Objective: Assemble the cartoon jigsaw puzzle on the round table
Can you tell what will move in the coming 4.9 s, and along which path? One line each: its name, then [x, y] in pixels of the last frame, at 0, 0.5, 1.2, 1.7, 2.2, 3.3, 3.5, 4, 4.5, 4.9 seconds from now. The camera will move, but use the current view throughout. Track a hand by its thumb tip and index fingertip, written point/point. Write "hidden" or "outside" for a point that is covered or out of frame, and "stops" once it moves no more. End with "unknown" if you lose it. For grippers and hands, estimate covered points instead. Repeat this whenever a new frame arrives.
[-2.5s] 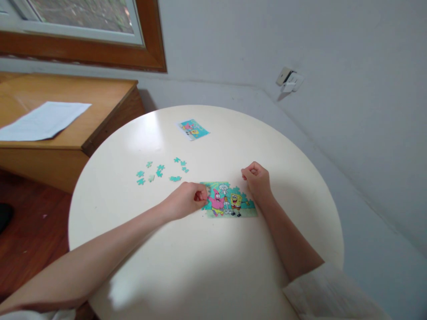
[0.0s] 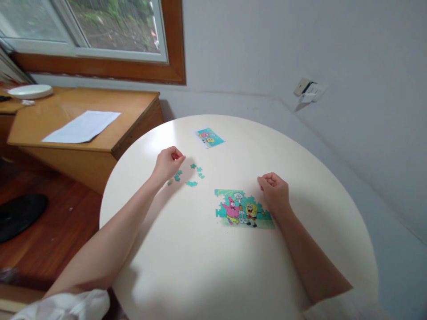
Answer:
small turquoise jigsaw piece: [168, 168] [168, 168] [168, 168] [166, 168] [180, 162] [220, 192] stops
left hand: [184, 157]/[181, 160] [170, 155]/[170, 159] [168, 170]/[169, 166] [167, 172]/[168, 168] [182, 165]/[178, 163] [227, 194]/[220, 189] stops
right hand: [258, 179]/[262, 182] [253, 178]/[259, 182] [252, 177]/[262, 185] [251, 177]/[263, 187] [251, 178]/[265, 189] [227, 198]/[218, 186] [226, 198]/[219, 187] [226, 198]/[222, 189] [227, 198]/[223, 191] [239, 189]/[237, 182]

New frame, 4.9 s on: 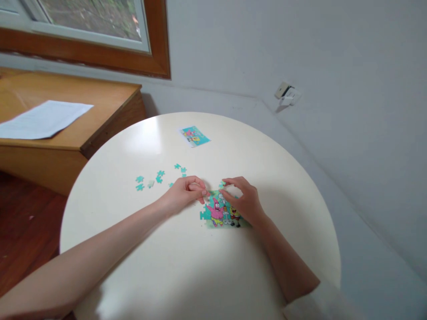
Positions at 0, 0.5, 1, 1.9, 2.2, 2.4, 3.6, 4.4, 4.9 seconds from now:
left hand: [211, 195]/[205, 191] [211, 194]/[205, 191] [210, 196]/[205, 192] [209, 195]/[204, 192] [209, 195]/[204, 192] [210, 195]/[204, 191] [210, 195]/[204, 191] [196, 191]/[204, 191] [193, 197]/[209, 194]
right hand: [223, 190]/[221, 183] [230, 194]/[229, 188] [232, 198]/[230, 192] [233, 197]/[229, 191] [233, 195]/[230, 192] [233, 195]/[231, 192] [230, 194]/[230, 194] [229, 191]/[233, 193] [235, 188]/[225, 187]

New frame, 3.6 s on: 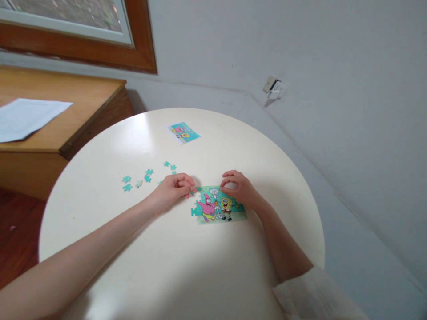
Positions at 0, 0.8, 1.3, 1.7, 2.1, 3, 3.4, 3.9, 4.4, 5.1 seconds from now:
left hand: [199, 191]/[193, 187] [186, 188]/[194, 187] [184, 194]/[200, 190] [187, 193]/[199, 191] [188, 193]/[200, 192] [200, 205]/[209, 194] [206, 220]/[214, 201] [207, 221]/[216, 206] stops
right hand: [221, 189]/[221, 189] [220, 186]/[224, 188] [225, 182]/[215, 183] [228, 189]/[210, 190] [233, 187]/[219, 190] [230, 186]/[218, 190] [225, 200]/[216, 197] [221, 201]/[216, 194] stops

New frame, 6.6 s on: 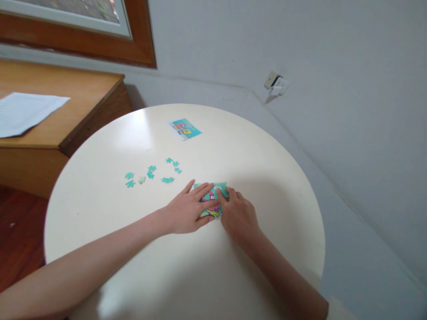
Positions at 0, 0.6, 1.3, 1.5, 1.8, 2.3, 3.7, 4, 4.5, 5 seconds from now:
right hand: [223, 201]/[218, 190] [222, 198]/[216, 189] [219, 195]/[216, 188] [220, 199]/[216, 192] [219, 195]/[216, 188] [219, 194]/[216, 188] [215, 197]/[213, 186] [216, 199]/[213, 189] [216, 199]/[213, 188] [215, 195]/[213, 184]

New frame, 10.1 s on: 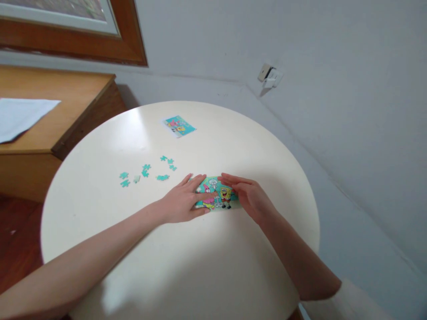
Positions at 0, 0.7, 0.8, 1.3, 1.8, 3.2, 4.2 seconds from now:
partly assembled cartoon jigsaw puzzle: [216, 193] [216, 193] [216, 193] [213, 194] [215, 197] [217, 200] [206, 210]
small turquoise jigsaw piece: hidden hidden hidden [190, 183] [191, 183] [191, 183] [195, 174]
left hand: [208, 211]/[217, 194] [205, 210]/[214, 195] [206, 210]/[214, 195] [224, 227]/[215, 199] [224, 231]/[217, 201] [221, 227]/[216, 202] [217, 223]/[219, 195]
right hand: [231, 188]/[220, 178] [232, 182]/[226, 188] [229, 189]/[220, 184] [220, 198]/[213, 192] [216, 193]/[211, 187] [221, 177]/[215, 180] [222, 196]/[214, 193]

